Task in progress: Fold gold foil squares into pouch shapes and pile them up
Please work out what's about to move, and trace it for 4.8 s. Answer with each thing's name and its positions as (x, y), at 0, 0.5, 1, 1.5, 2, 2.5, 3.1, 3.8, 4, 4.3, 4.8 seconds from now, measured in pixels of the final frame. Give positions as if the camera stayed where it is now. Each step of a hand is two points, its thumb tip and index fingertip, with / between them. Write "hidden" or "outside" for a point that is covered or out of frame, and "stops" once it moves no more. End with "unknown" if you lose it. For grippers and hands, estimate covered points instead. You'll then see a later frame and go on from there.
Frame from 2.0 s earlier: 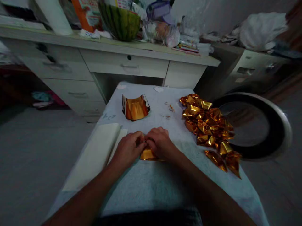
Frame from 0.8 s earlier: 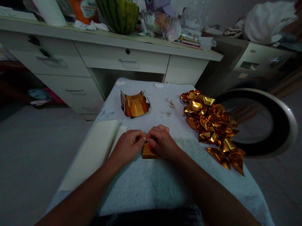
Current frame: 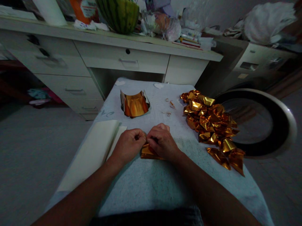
gold foil sheet: (149, 152) (151, 149) (154, 145) (144, 148) (152, 132) (152, 131) (150, 152) (153, 148) stops
left hand: (145, 138)/(144, 144) (147, 135)/(147, 139) (148, 135)/(145, 139) (146, 131)/(143, 126) (154, 140)/(153, 140) (147, 137)/(151, 133) (148, 139)/(153, 135) (147, 144)/(152, 143) (148, 145)/(154, 139) stops
right hand: (148, 139)/(148, 142) (150, 136)/(150, 138) (153, 131)/(155, 127) (153, 135)/(152, 127) (157, 133)/(155, 132) (158, 134)/(153, 127) (156, 136)/(157, 132) (158, 136)/(156, 138) (158, 136)/(156, 137) (157, 136)/(156, 138) (158, 138)/(156, 141)

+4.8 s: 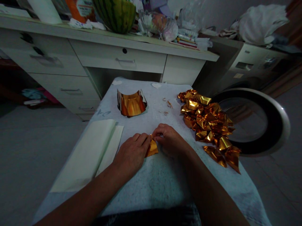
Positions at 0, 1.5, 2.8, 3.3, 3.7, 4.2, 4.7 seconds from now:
gold foil sheet: (152, 148) (151, 145) (150, 146) (147, 145) (146, 146) (146, 147) (146, 148)
thin gold foil scrap: hidden (155, 144) (165, 118) (162, 113) stops
left hand: (144, 145)/(151, 139) (144, 149)/(151, 140) (147, 146)/(150, 143) (142, 143)/(141, 135) (141, 144)/(142, 138) (142, 143)/(141, 138) (141, 142)/(141, 140)
right hand: (155, 138)/(153, 140) (158, 141)/(154, 143) (168, 120)/(164, 119) (163, 127)/(161, 125) (151, 141)/(149, 136) (152, 140)/(149, 134) (153, 142)/(149, 139)

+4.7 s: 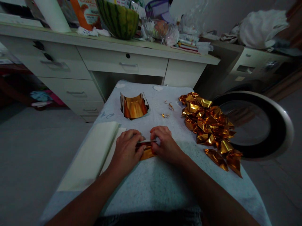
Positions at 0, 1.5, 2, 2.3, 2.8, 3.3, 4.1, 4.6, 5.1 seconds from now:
gold foil sheet: (147, 150) (150, 136) (148, 136) stops
left hand: (143, 144)/(143, 142) (141, 137)/(145, 134) (143, 139)/(144, 132) (145, 146)/(147, 149) (144, 145)/(144, 148) (142, 143)/(141, 148) (142, 142)/(139, 147) stops
right hand: (155, 144)/(150, 141) (159, 135)/(161, 125) (156, 143)/(154, 145) (156, 144)/(154, 146) (158, 141)/(159, 143) (158, 139)/(161, 142) stops

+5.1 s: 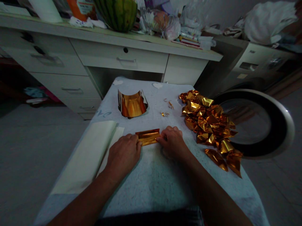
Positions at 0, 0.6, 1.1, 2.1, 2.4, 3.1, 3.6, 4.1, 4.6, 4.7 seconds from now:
left hand: (139, 142)/(137, 145) (138, 143)/(140, 142) (138, 154)/(143, 149) (137, 154)/(143, 147) (140, 154)/(144, 147) (135, 155)/(143, 146) (134, 156)/(144, 146) (138, 155)/(141, 145) (138, 154)/(139, 147) (139, 150)/(140, 145)
right hand: (158, 137)/(161, 141) (156, 138)/(154, 139) (151, 139)/(151, 139) (144, 140)/(151, 136) (149, 138)/(155, 134) (161, 138)/(165, 133) (155, 139)/(154, 142) (151, 147)/(149, 146) (156, 144)/(154, 142) (156, 144)/(154, 142)

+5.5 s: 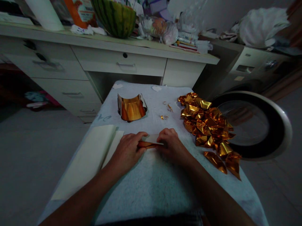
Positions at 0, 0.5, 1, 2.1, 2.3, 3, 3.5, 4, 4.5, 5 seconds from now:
left hand: (144, 148)/(148, 136) (145, 140)/(145, 132) (143, 135)/(141, 128) (152, 142)/(150, 142) (147, 139)/(146, 139) (143, 135)/(142, 131) (140, 143)/(143, 136) (145, 149)/(156, 143) (149, 149)/(154, 148) (150, 148)/(151, 148)
right hand: (157, 146)/(157, 145) (160, 140)/(160, 140) (161, 138)/(160, 139) (156, 145)/(150, 136) (152, 151)/(146, 138) (158, 138)/(160, 134) (158, 143)/(157, 143) (168, 150)/(158, 146) (161, 155)/(157, 155) (158, 145)/(159, 146)

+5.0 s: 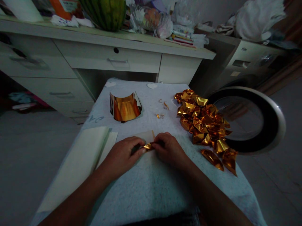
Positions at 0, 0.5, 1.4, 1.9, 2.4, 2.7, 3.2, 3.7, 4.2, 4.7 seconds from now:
left hand: (145, 150)/(147, 149) (142, 145)/(142, 148) (142, 145)/(142, 148) (142, 145)/(142, 147) (140, 145)/(139, 147) (140, 144)/(139, 147) (140, 144)/(138, 147) (140, 145)/(140, 145) (143, 148)/(151, 142) (144, 148)/(151, 143)
right hand: (154, 145)/(155, 146) (154, 143)/(156, 136) (153, 142)/(152, 137) stops

